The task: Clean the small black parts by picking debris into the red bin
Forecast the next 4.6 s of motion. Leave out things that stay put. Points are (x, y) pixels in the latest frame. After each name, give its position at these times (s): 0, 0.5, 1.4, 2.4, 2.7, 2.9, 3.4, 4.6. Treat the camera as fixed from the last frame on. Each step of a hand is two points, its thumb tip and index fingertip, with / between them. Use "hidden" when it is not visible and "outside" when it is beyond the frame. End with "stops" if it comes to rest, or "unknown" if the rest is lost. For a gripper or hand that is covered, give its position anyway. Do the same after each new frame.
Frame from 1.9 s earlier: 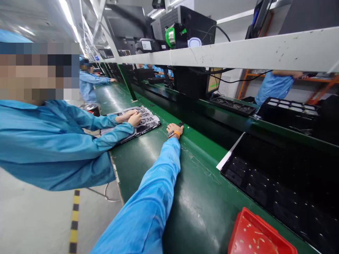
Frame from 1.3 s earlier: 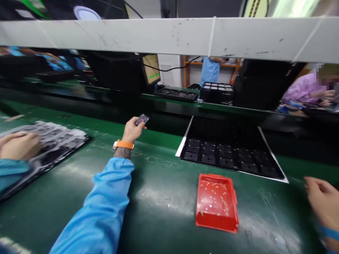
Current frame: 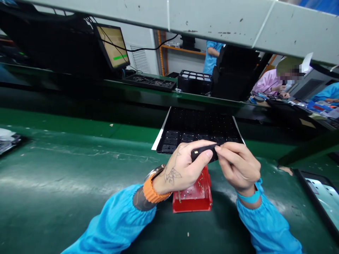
small black plastic plate with gold contacts: (204, 152) (205, 154) (198, 146) (197, 149) (196, 146) (195, 146) (199, 148) (205, 154)
left hand: (212, 152)/(220, 148) (214, 152)/(220, 150) (207, 144)/(209, 142) (205, 149)/(209, 146) (205, 146)/(208, 143) (204, 145)/(207, 144) (205, 150)/(210, 144) (205, 158)/(213, 148)
right hand: (222, 151)/(213, 150) (223, 152)/(216, 154) (226, 156)/(222, 159) (219, 156)/(207, 148) (217, 159)/(205, 155) (219, 160)/(208, 156) (218, 160)/(208, 156) (214, 162)/(204, 157)

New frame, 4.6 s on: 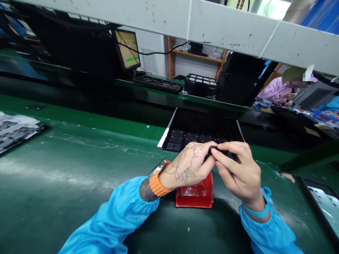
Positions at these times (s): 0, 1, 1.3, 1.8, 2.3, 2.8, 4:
small black plastic plate with gold contacts: (210, 150) (210, 151) (210, 150) (210, 150) (210, 152) (213, 152) (197, 133)
left hand: (210, 154)/(218, 145) (215, 155)/(219, 159) (211, 154)/(218, 149) (209, 154)/(217, 151) (214, 157)/(218, 160) (214, 153)/(216, 156) (201, 134)/(199, 136)
right hand: (219, 158)/(210, 152) (220, 161)/(211, 152) (218, 161)/(209, 151) (217, 161)/(207, 152) (219, 161)/(212, 155) (224, 160)/(230, 163) (209, 173)/(208, 176)

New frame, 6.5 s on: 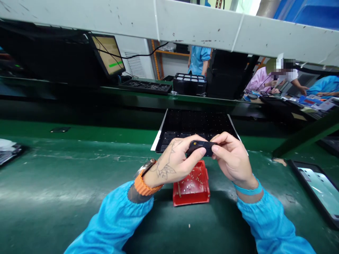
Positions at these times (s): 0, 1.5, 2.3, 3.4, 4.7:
small black plastic plate with gold contacts: (201, 148) (204, 147) (205, 147) (205, 145) (205, 141)
left hand: (204, 148)/(209, 150) (208, 148)/(211, 150) (211, 147)/(206, 153) (199, 138)/(199, 147) (210, 146)/(207, 130)
right hand: (210, 146)/(212, 147) (214, 142)/(212, 143) (215, 141)/(215, 147) (214, 141)/(214, 143) (211, 141)/(212, 140)

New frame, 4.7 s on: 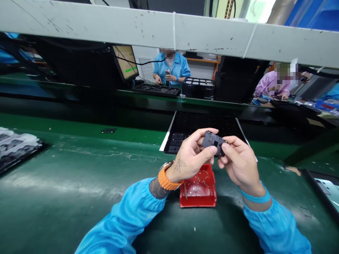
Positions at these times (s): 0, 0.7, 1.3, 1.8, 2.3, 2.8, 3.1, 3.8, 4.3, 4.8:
small black plastic plate with gold contacts: (214, 144) (212, 146) (214, 152) (214, 152) (211, 150) (214, 152) (213, 151) (218, 157) stops
left hand: (220, 148)/(216, 133) (218, 152)/(218, 138) (221, 154)/(222, 148) (219, 153)/(223, 145) (210, 144)/(220, 143) (218, 155)/(224, 147) (216, 152)/(222, 146) (229, 164)/(224, 157) stops
right hand: (221, 144)/(221, 143) (222, 150)/(218, 153) (223, 158)/(224, 165) (222, 159)/(223, 165) (219, 158)/(217, 164) (222, 158)/(223, 166) (222, 155)/(222, 164) (225, 150)/(222, 152) (223, 152)/(223, 153) (222, 152)/(222, 153)

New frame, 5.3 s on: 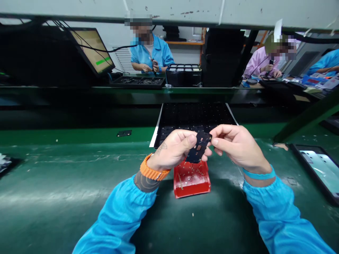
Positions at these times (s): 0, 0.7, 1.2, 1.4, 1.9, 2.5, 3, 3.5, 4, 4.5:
small black plastic plate with gold contacts: (199, 147) (206, 147) (198, 141) (197, 140) (203, 144) hidden hidden hidden hidden hidden
small black plastic plate with gold contacts: (124, 133) (124, 133) (124, 133) (124, 133) (124, 133) (141, 131) (145, 133) (132, 130) (175, 134) (188, 133)
left hand: (201, 136)/(209, 147) (217, 150)/(211, 146) (194, 127)/(209, 140) (192, 126)/(209, 140) (206, 138)/(210, 144) (143, 130)/(142, 127) (146, 132)/(146, 131) (134, 126)/(132, 126) (181, 134)/(184, 124) (191, 137)/(193, 129)
right hand: (208, 143)/(208, 142) (209, 140)/(209, 142) (207, 136)/(206, 134) (207, 138)/(207, 134) (206, 137)/(209, 138) (232, 101)/(234, 102) (216, 99)/(218, 98) (222, 94)/(224, 96) (201, 130)/(199, 123) (198, 125)/(197, 120)

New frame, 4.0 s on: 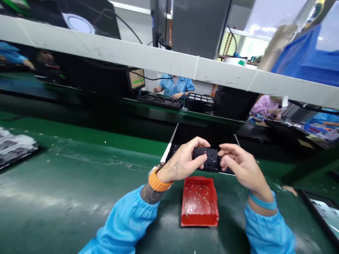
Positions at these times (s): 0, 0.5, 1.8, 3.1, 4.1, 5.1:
small black plastic plate with gold contacts: (206, 157) (215, 159) (215, 156) (216, 159) (219, 157) (215, 160)
left hand: (206, 158)/(209, 149) (213, 162)/(215, 155) (217, 152)/(213, 150) (216, 152)/(214, 152) (215, 156)/(213, 149) (217, 159)/(214, 161)
right hand: (223, 158)/(220, 151) (221, 153)/(219, 148) (218, 158)/(216, 159) (220, 160)/(214, 159) (224, 158)/(221, 157) (221, 159)/(217, 158)

